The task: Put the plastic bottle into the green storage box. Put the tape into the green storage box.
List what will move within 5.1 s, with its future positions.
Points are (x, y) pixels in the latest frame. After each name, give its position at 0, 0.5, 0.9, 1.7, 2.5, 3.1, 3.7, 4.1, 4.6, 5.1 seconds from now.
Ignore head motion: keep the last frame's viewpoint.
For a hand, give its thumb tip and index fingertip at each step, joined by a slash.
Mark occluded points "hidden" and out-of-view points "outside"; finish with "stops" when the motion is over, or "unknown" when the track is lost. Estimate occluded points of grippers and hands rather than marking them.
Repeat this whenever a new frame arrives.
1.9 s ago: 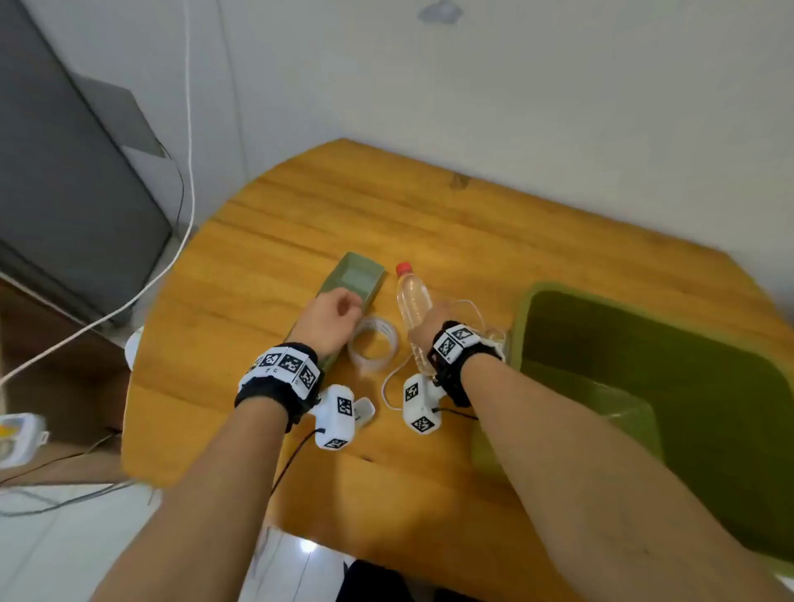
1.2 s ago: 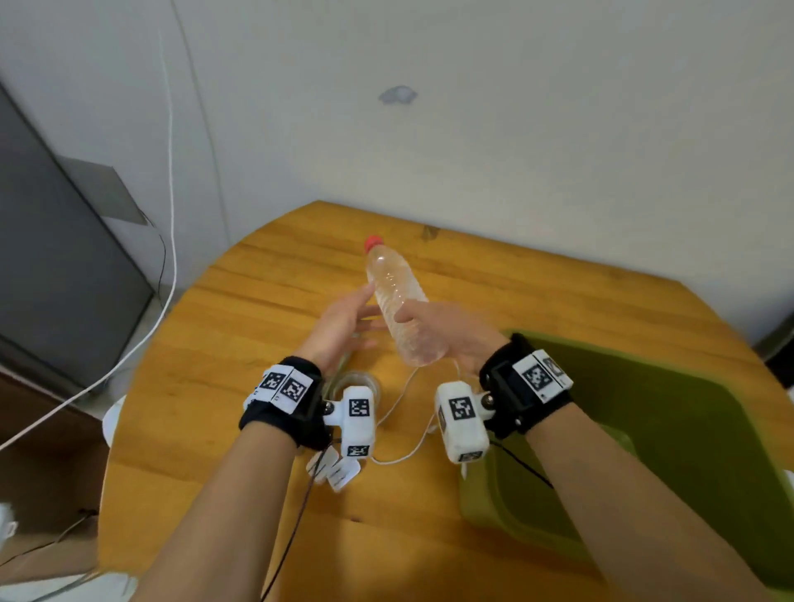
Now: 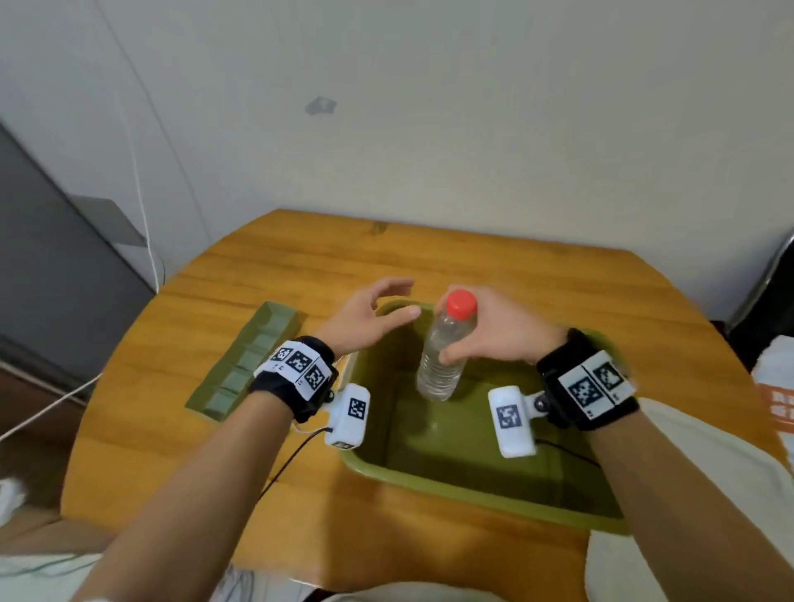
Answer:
clear plastic bottle with red cap: (447, 346) (396, 357) (422, 363) (438, 381) (430, 410) (421, 438) stops
roll of clear tape: (280, 374) (280, 374) (280, 374) (280, 374) (280, 374) (263, 365) (374, 287) (426, 385) (409, 419) (407, 417)
left hand: (417, 311)/(415, 281) (381, 326)/(387, 305) (384, 325)/(389, 304) (381, 323)/(390, 306) (258, 338)/(265, 334) (237, 360)/(247, 356) (365, 285)/(371, 287) (386, 303)/(398, 296) (386, 304)/(397, 297) (362, 299)/(372, 295)
right hand: (439, 360)/(436, 323) (394, 373)/(396, 336) (449, 379)/(454, 345) (474, 393)/(480, 382) (273, 334)/(289, 329) (244, 378)/(271, 342) (353, 304)/(368, 262) (417, 408)/(416, 358) (390, 424)/(394, 399) (404, 354)/(419, 362)

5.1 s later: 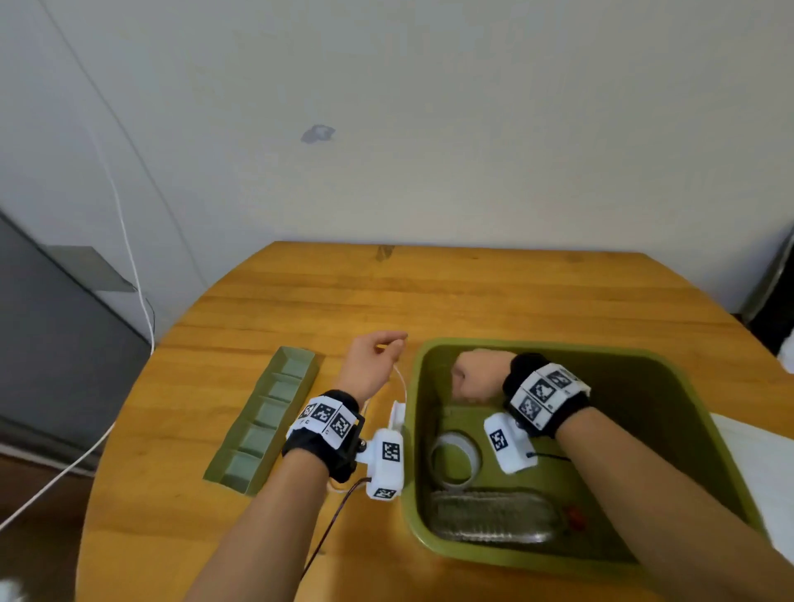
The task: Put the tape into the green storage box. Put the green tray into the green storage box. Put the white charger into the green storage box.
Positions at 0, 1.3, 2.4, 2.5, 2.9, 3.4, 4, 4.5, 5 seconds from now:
green compartment tray: (263, 420) (389, 315) (551, 416) (554, 419) (547, 422) (542, 421) (521, 419) stops
pair of white chargers: (282, 501) (282, 501) (282, 501) (282, 501) (282, 501) (282, 501) (282, 501) (283, 443) (415, 337)
left hand: (398, 342)/(407, 335) (324, 298)/(302, 262) (419, 372)/(428, 331) (418, 372)/(428, 331) (419, 372)/(428, 332) (421, 371)/(431, 330) (336, 462)/(306, 439) (304, 444)/(289, 419) (444, 362)/(420, 282)
right hand: (450, 396)/(465, 402) (369, 355)/(386, 302) (528, 442)/(532, 392) (532, 435)/(533, 395) (532, 436)/(526, 396) (505, 452)/(498, 420) (372, 356)/(390, 360) (318, 351)/(333, 349) (410, 297)/(388, 312)

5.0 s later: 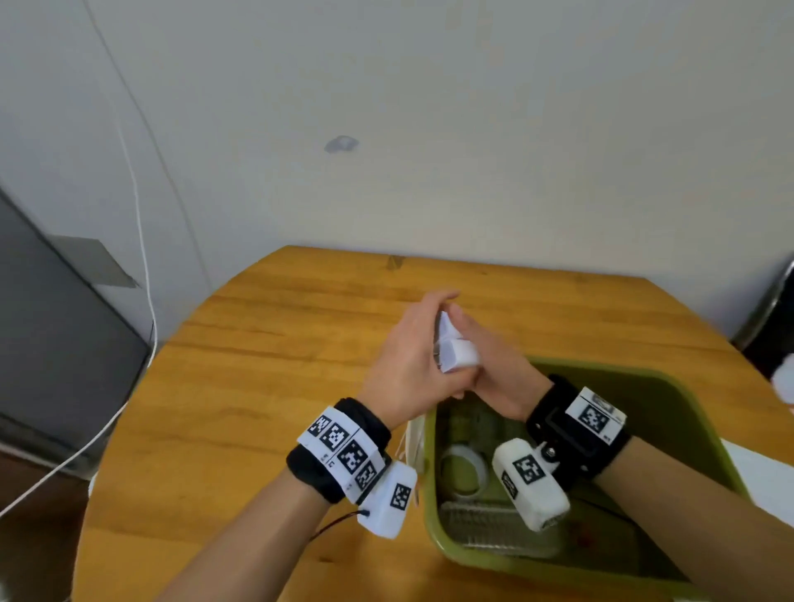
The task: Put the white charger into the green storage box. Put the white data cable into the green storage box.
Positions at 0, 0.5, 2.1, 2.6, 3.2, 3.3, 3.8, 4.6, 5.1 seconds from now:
pair of white chargers: (454, 346) (551, 454) (515, 486) stops
white data cable: (409, 444) (409, 444) (409, 444) (409, 444) (331, 483) (355, 486) (383, 365) (466, 419) (445, 430)
left hand: (480, 372)/(459, 294) (481, 389)/(459, 345) (451, 393)/(453, 349) (305, 429)/(318, 430) (286, 450)/(294, 450) (293, 439)/(301, 437) (402, 386)/(411, 355) (455, 425)/(429, 439) (454, 453)/(426, 468)
right hand: (448, 308)/(421, 321) (539, 474)/(534, 442) (500, 430)/(519, 441) (354, 401)/(359, 381) (367, 389)/(362, 391) (376, 390)/(377, 391) (377, 324)/(357, 330) (479, 410)/(466, 418) (460, 417)/(468, 434)

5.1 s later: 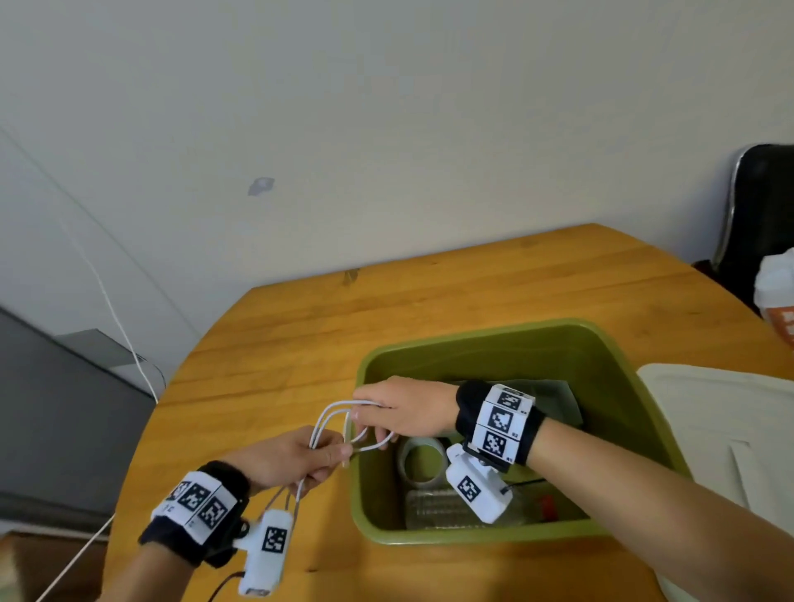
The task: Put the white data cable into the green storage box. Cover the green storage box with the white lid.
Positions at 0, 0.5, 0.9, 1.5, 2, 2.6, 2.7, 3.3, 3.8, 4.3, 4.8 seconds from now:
white data cable: (341, 428) (442, 384) (522, 441) (518, 471) (518, 471) (518, 471) (518, 471) (518, 471) (518, 471) hidden hidden
white box lid: (738, 465) (738, 465) (738, 465) (738, 465) (738, 465) (770, 507) (771, 511) outside (708, 317) (515, 402) (489, 423)
left hand: (355, 446)/(327, 467) (431, 413)/(424, 407) (482, 468)/(484, 457) (484, 382)/(493, 380) (510, 331)/(507, 325) (612, 324)/(595, 340) (612, 324)/(594, 338) (610, 324)/(600, 337) (497, 244)/(509, 254) (372, 337)/(378, 345) (364, 376)/(361, 372)
right hand: (349, 413)/(366, 426) (444, 338)/(476, 376) (515, 396)/(544, 424) (518, 398)/(541, 412) (662, 295)/(651, 311) (737, 454)/(774, 441) (742, 464)/(779, 454) (763, 433)/(786, 442) (688, 306)/(706, 279) (516, 388)/(499, 370) (491, 413)/(472, 395)

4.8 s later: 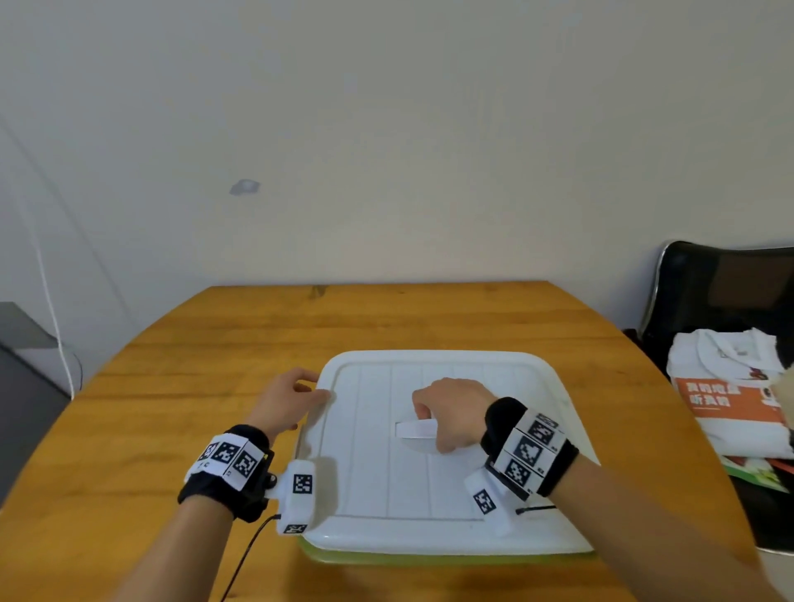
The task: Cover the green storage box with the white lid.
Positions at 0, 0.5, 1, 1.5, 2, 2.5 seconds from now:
left hand: (327, 389)/(324, 385) (335, 419)/(321, 420) (335, 424)/(307, 445) (334, 423)/(306, 448) (334, 424)/(307, 451) (336, 421)/(312, 453)
right hand: (445, 439)/(429, 419) (447, 441)/(432, 415) (555, 413)/(575, 413) (553, 413)/(581, 435) (553, 414)/(580, 431) (551, 414)/(587, 434)

